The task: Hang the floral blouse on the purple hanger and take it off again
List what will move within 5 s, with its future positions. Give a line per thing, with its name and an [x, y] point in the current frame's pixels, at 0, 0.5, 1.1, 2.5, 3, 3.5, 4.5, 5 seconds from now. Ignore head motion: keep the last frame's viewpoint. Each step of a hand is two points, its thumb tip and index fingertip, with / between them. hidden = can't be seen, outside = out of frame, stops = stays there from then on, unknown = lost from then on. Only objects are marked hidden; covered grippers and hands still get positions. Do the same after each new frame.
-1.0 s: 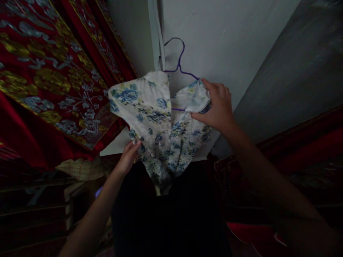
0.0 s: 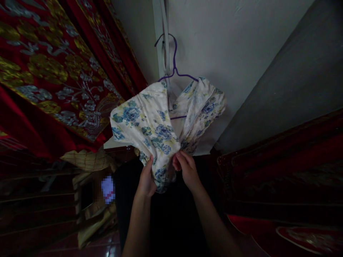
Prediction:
white and blue floral blouse: [165, 130] [169, 132] [168, 128] [173, 131] [173, 132] [171, 171] [160, 147] [165, 145]
left hand: [154, 154]/[158, 150] [175, 161]/[174, 158] [177, 160]/[178, 163] [115, 104]/[117, 109] [139, 141]/[141, 141] [164, 148]/[169, 151] [147, 146]/[145, 148] [144, 142]/[144, 143]
right hand: [174, 151]/[173, 161] [172, 155]/[170, 167] [181, 109]/[182, 118] [185, 150]/[186, 161] [172, 158]/[172, 169] [175, 151]/[164, 148] [169, 116]/[170, 120] [169, 107]/[169, 110]

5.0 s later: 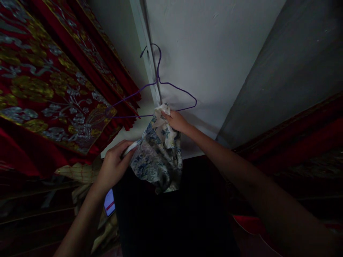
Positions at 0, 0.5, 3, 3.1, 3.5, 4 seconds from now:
white and blue floral blouse: [160, 151] [167, 152] [173, 127] [177, 125] [142, 175] [146, 156]
purple wire hanger: [156, 91] [156, 91] [162, 68] [177, 62] [128, 121] [118, 121]
right hand: [161, 112]/[162, 115] [179, 118]/[189, 127] [217, 87]/[216, 95] unknown

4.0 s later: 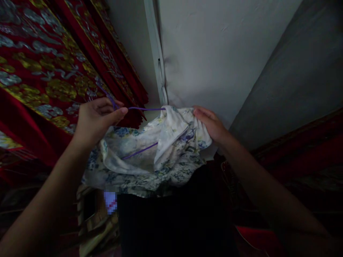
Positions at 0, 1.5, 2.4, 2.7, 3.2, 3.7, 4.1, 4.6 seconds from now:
white and blue floral blouse: [153, 156] [163, 139] [163, 138] [164, 136] [168, 136] [165, 133] [172, 135] [166, 141]
purple wire hanger: [131, 121] [163, 100] stops
left hand: [128, 109]/[124, 106] [154, 153]/[151, 148] [157, 157]/[152, 152] [169, 166]/[165, 155] [175, 165]/[181, 159] [179, 157]/[182, 156] [161, 90]/[160, 94] [161, 106]/[163, 105]
right hand: [190, 109]/[186, 117] [176, 156]/[174, 161] [177, 157]/[177, 166] [173, 161]/[174, 170] [175, 161]/[178, 170] [176, 158]/[178, 160] [171, 161]/[175, 165] [167, 103]/[165, 101]

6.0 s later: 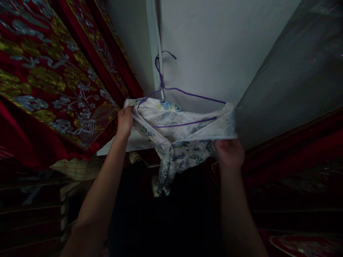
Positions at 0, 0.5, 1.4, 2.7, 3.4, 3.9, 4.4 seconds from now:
white and blue floral blouse: [177, 139] [151, 162] [171, 186] [163, 160] [168, 146] [174, 139] [165, 138]
purple wire hanger: [165, 100] [165, 100] [165, 100] [165, 100] [165, 100] [165, 100] [156, 92]
left hand: [130, 106]/[132, 111] [124, 143]/[127, 142] [158, 167]/[169, 170] [130, 151]/[133, 153] [125, 113]/[134, 107] [118, 105]/[120, 104] [126, 105]/[127, 111]
right hand: [229, 133]/[236, 130] [169, 160]/[172, 156] [159, 186]/[163, 182] [192, 130]/[195, 135] [206, 124]/[227, 96] [218, 106]/[222, 115] unknown

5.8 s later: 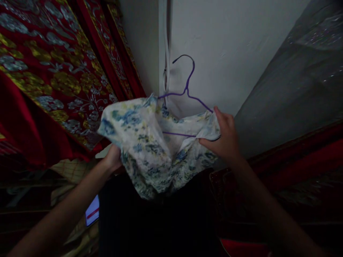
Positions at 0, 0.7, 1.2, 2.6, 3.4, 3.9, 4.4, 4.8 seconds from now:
white and blue floral blouse: [160, 148] [156, 146] [156, 134] [156, 146] [172, 142] [172, 147] [161, 140] [171, 159]
purple wire hanger: [184, 106] [165, 106] [170, 87] [172, 105] stops
left hand: [135, 131]/[148, 134] [150, 164]/[148, 156] [149, 158]/[146, 151] [156, 177]/[151, 168] [175, 179]/[176, 185] [168, 119]/[172, 112] [96, 114]/[107, 112] [144, 161]/[144, 163]
right hand: [199, 138]/[214, 107] [193, 136]/[200, 107] [193, 120]/[199, 90] [166, 172]/[165, 175] [185, 109]/[184, 118] [173, 113]/[174, 125] [168, 150]/[169, 158] [166, 175]/[169, 185]

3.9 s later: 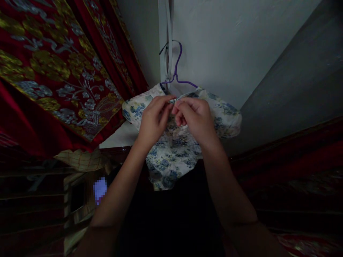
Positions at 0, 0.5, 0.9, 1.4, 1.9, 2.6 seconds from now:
white and blue floral blouse: [174, 137] [163, 130] [174, 149] [163, 168] [175, 155] [166, 154]
left hand: [170, 106]/[174, 99] [92, 104]/[104, 101] [147, 152]/[146, 153] [173, 157]/[179, 150] [157, 163]/[155, 164] [148, 154]/[146, 161]
right hand: [176, 99]/[176, 113] [170, 140]/[171, 148] [168, 166]/[172, 174] [174, 132]/[163, 143] [181, 127]/[183, 124] unknown

